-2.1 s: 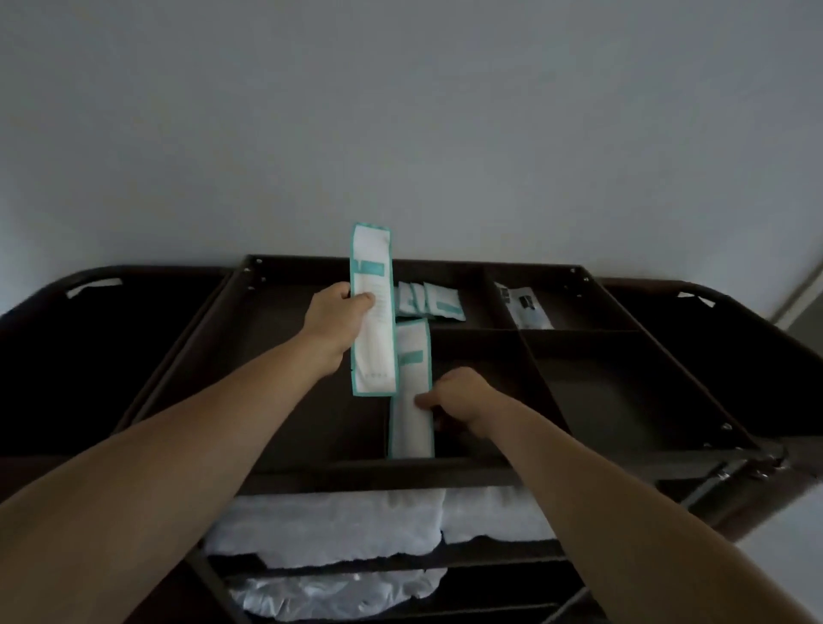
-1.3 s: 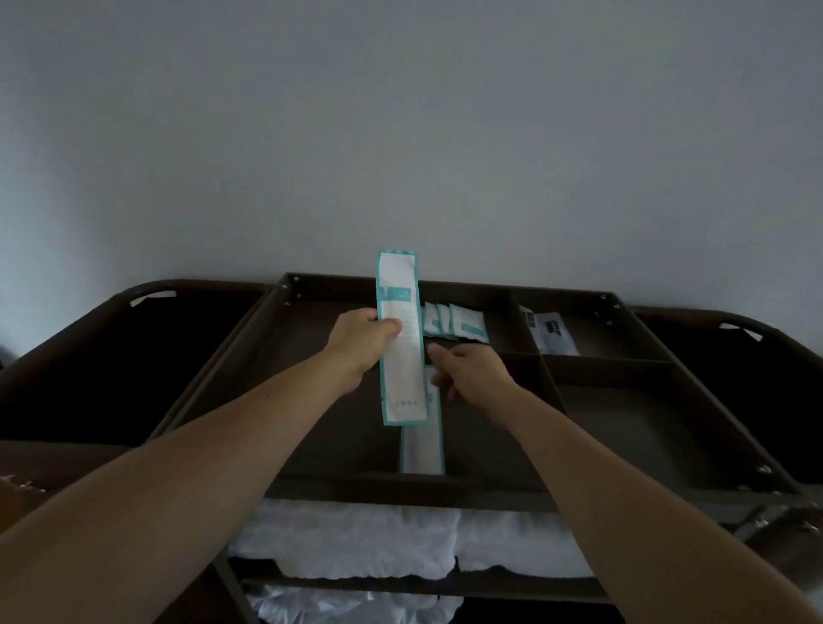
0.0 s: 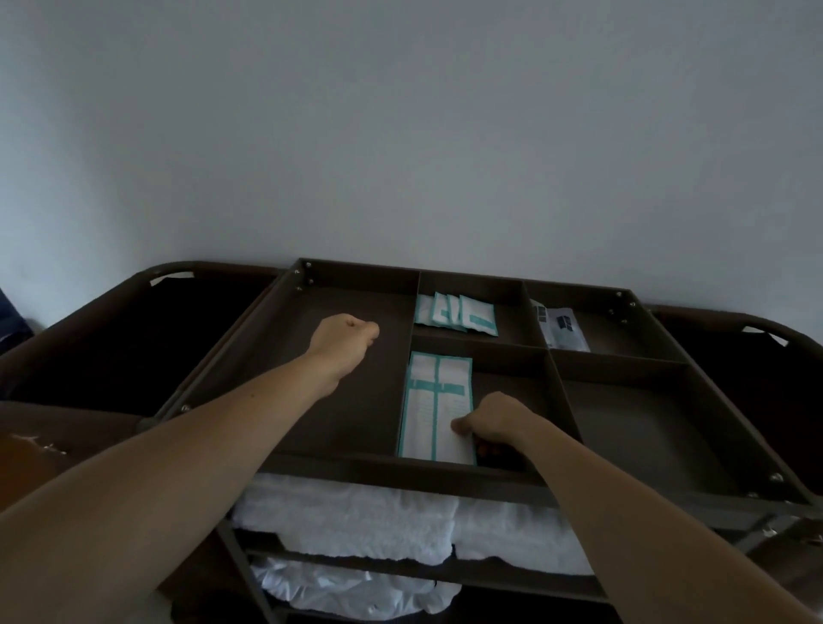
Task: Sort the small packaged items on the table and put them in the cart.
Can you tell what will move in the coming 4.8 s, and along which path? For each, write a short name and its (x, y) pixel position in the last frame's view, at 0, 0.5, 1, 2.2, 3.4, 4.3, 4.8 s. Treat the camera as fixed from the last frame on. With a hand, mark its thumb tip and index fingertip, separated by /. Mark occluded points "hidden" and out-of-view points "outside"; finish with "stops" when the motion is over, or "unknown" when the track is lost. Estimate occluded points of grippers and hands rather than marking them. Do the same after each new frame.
long white and teal packet: hidden hidden hidden outside (87, 427) (41, 442) (29, 446)
long white and teal packet: hidden hidden hidden hidden (125, 381) (127, 392) (105, 411)
left hand: (373, 331)/(372, 341) (196, 356)/(187, 344) outside outside (76, 421)/(69, 430) (43, 427)/(47, 430) (30, 432)/(36, 435)
right hand: (452, 427)/(472, 432) (269, 382)/(306, 352) outside outside/(30, 354) (93, 429)/(106, 423) (106, 422)/(115, 404) (87, 436)/(99, 428)

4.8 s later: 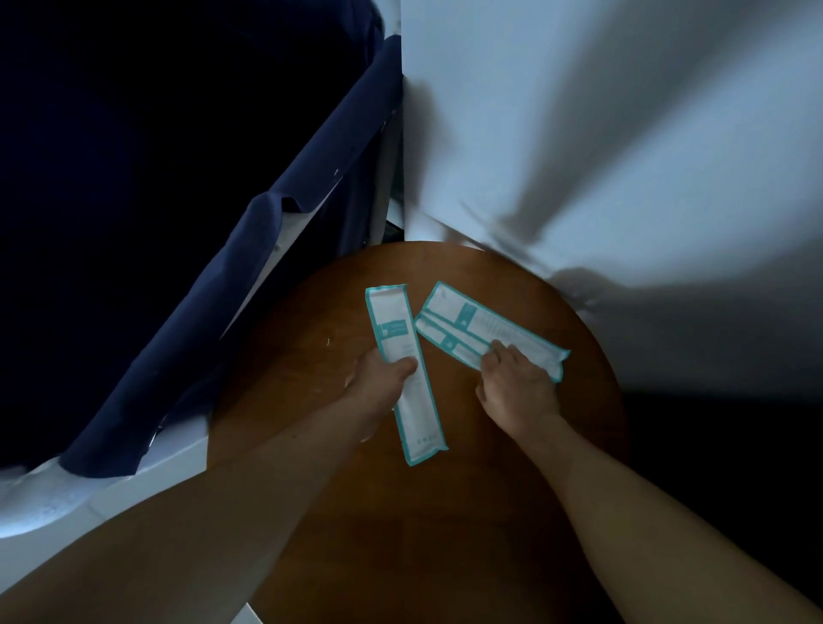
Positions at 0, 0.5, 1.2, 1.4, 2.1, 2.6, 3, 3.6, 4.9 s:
long white and teal packet: (406, 374) (376, 375) hidden hidden hidden hidden hidden hidden hidden
long white and teal packet: (499, 329) (461, 367) hidden hidden hidden hidden hidden hidden hidden
left hand: (414, 359)/(412, 352) (377, 364)/(386, 354) unknown

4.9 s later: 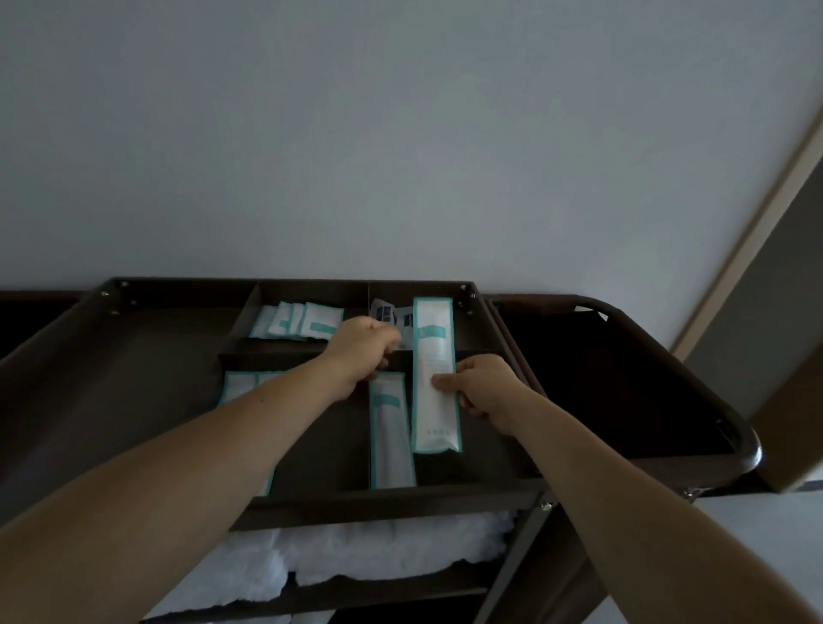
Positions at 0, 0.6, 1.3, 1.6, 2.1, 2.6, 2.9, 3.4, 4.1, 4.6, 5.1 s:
long white and teal packet: (436, 376) (428, 428) (413, 432) stops
left hand: (397, 334)/(395, 341) (350, 339)/(354, 346) (166, 384)/(145, 365) outside outside outside outside outside outside outside outside
right hand: (432, 383)/(444, 389) (428, 437)/(446, 443) (251, 412)/(283, 366) outside outside outside outside outside outside outside outside

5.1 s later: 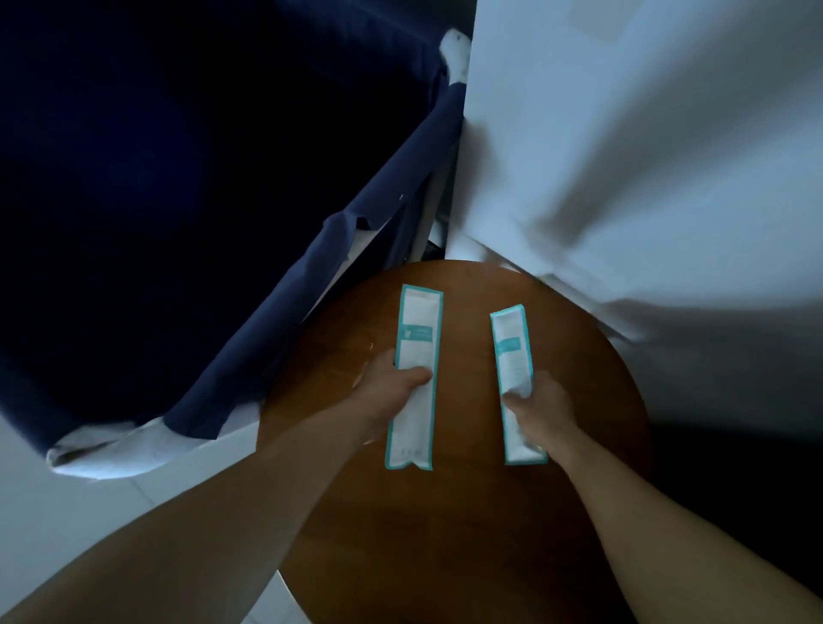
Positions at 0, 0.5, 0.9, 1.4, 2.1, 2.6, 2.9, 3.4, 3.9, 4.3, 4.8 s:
long white and teal packet: (415, 377) (406, 346) outside hidden hidden hidden hidden hidden hidden hidden hidden
long white and teal packet: (517, 385) (518, 432) hidden hidden hidden hidden hidden hidden hidden hidden hidden
left hand: (430, 369)/(425, 360) (414, 357)/(413, 341) unknown
right hand: (509, 393)/(518, 385) (503, 423)/(501, 409) unknown

